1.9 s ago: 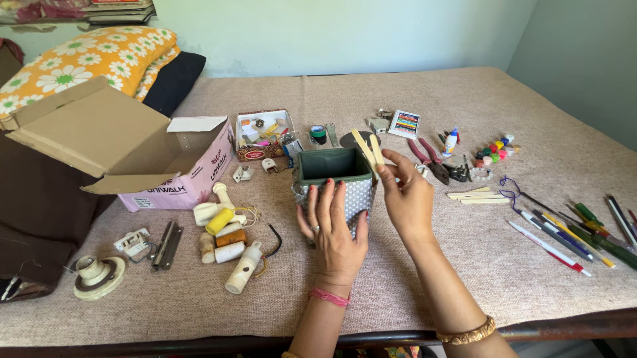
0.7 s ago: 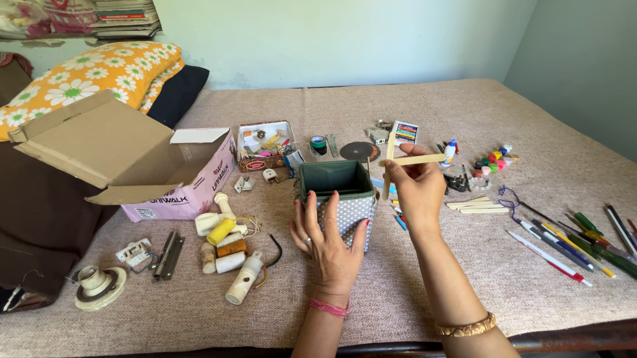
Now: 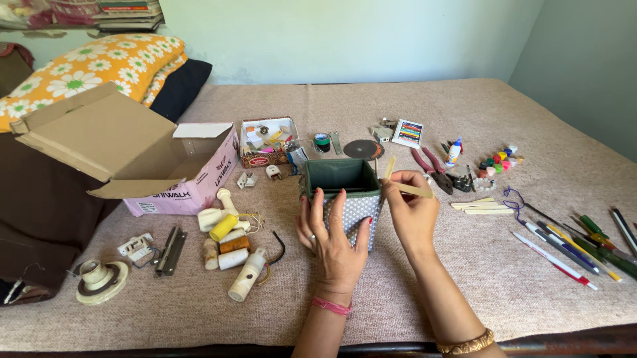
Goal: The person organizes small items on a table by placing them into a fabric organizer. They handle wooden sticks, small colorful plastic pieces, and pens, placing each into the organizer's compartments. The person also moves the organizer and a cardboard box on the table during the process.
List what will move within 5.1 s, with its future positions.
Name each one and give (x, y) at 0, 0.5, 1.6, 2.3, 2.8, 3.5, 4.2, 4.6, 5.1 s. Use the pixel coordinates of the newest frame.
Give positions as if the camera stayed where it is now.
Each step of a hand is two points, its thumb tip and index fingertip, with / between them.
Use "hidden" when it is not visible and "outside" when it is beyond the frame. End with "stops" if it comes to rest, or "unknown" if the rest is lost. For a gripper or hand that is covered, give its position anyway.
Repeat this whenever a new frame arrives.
small bunch of wooden sticks: (394, 183) (422, 167) (385, 193) (385, 193) (385, 193) (385, 193) (385, 193) (385, 193) (372, 198)
left hand: (369, 220)/(342, 194) (369, 221)/(338, 193) (361, 213)/(339, 191) (397, 191)/(390, 182) (392, 214)/(384, 190) (393, 217)/(389, 197) (363, 208)/(352, 192) (355, 222)/(351, 200) (352, 223)/(349, 200)
right hand: (386, 180)/(390, 180) (408, 170)/(411, 158) (391, 193)/(393, 171) (411, 196)/(406, 192) (406, 196)/(401, 194) (405, 196)/(400, 195) (389, 210)/(371, 219) (395, 197)/(403, 173) (370, 186)/(371, 169)

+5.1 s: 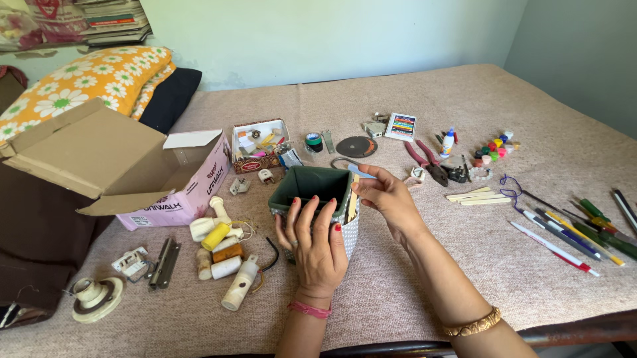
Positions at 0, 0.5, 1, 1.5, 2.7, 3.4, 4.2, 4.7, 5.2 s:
small bunch of wooden sticks: (353, 199) (352, 194) (347, 199) (344, 210) (350, 224) (354, 216) stops
right hand: (356, 186)/(358, 169) (367, 180)/(366, 157) (358, 192)/(357, 168) (353, 212)/(344, 192) (356, 236)/(353, 208) (352, 241)/(353, 211) (370, 225)/(371, 205) (442, 205)/(456, 181) (479, 212)/(473, 181)

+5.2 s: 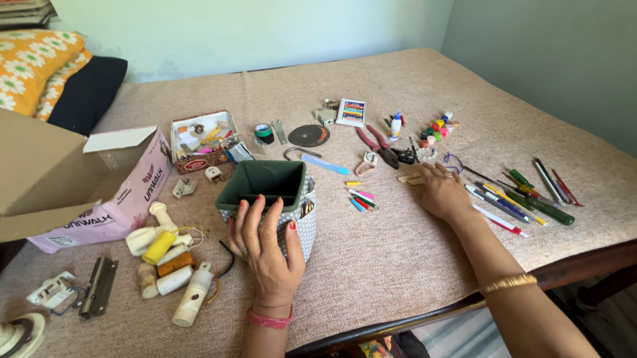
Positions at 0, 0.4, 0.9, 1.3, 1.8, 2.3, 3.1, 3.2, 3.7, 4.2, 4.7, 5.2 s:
bunch of wooden craft sticks: (416, 178) (409, 183) (302, 175) (216, 199) (218, 219) (181, 224) (170, 218) (190, 216) (230, 204) (229, 164) (228, 185) (146, 222)
single wooden craft stick: hidden hidden hidden hidden hidden hidden (297, 208) (294, 206) (259, 218) (277, 214) stops
right hand: (426, 192)/(419, 163) (425, 184)/(416, 177) (356, 161)/(350, 150) (329, 171)/(323, 161) (331, 192)/(325, 182) (303, 196)/(288, 173) (298, 206)/(287, 168) (300, 210)/(290, 171) (305, 192)/(303, 150) (312, 192)/(316, 160) (317, 185)/(318, 164) (313, 196)/(310, 170)

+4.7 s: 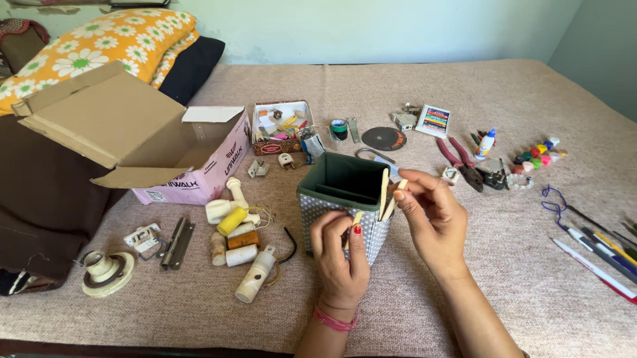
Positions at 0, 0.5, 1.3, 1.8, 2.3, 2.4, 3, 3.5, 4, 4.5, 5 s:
bunch of wooden craft sticks: (389, 198) (388, 202) (391, 213) (387, 212) (389, 212) (388, 213) (388, 213) (390, 213) (388, 204) (386, 211) (388, 218)
right hand: (400, 196)/(405, 175) (397, 208)/(399, 180) (386, 237)/(387, 204) (396, 228)/(396, 200) (399, 230)/(404, 203) (397, 229)/(395, 206) (393, 228)/(393, 200) (400, 240)/(392, 212) (390, 221)/(386, 185) (386, 227)/(384, 194) (390, 232)/(387, 198)

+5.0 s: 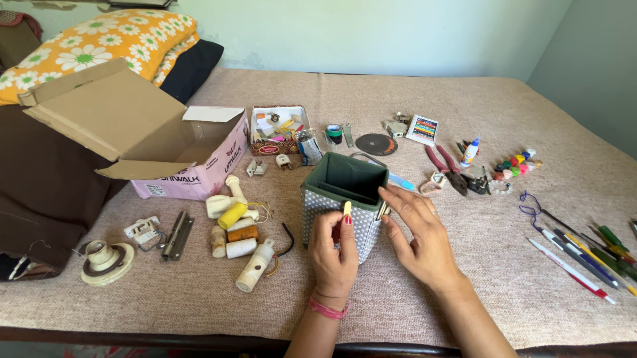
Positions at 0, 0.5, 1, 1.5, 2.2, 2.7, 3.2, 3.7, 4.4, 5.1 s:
grey polka-dot fabric organizer: (346, 201) (353, 198) (334, 191) stops
bunch of wooden craft sticks: (383, 210) (341, 208) stops
single wooden craft stick: (347, 209) (356, 205) (305, 177) (327, 188) (328, 188) (351, 177) (351, 184) (352, 192) hidden hidden
left hand: (347, 220)/(345, 219) (352, 217)/(351, 210) (307, 190)/(305, 187) (327, 191)/(322, 179) (325, 196)/(320, 170) (346, 184)/(349, 156) (348, 189)/(351, 164) (352, 200)/(356, 182) (346, 224)/(346, 207) (345, 231)/(338, 203)
right hand: (385, 223)/(383, 191) (398, 212)/(398, 164) (354, 208)/(369, 164) (376, 204)/(380, 180) (375, 206)/(378, 184) (375, 206)/(378, 186) (376, 206)/(379, 186) (375, 206)/(377, 186) (373, 207)/(374, 190) (372, 208)/(373, 191)

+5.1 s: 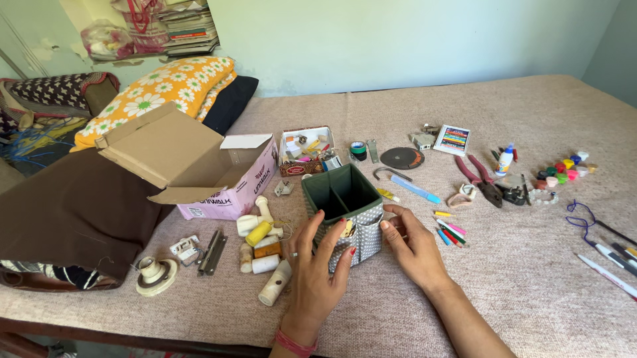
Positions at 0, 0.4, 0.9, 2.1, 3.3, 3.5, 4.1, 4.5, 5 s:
left hand: (352, 251)/(343, 223) (348, 249)/(344, 228) (351, 250)/(341, 224) (351, 249)/(344, 229) (361, 256)/(313, 217) (366, 252)/(313, 207) (355, 237)/(315, 202) (350, 235)/(315, 206) (349, 233)/(313, 207)
right hand: (384, 226)/(387, 209) (383, 227)/(387, 210) (383, 229)/(387, 213) (381, 230)/(383, 220) (380, 233)/(385, 222) (377, 238)/(383, 218) (379, 240)/(386, 207) (374, 242)/(380, 214) (418, 227)/(424, 213)

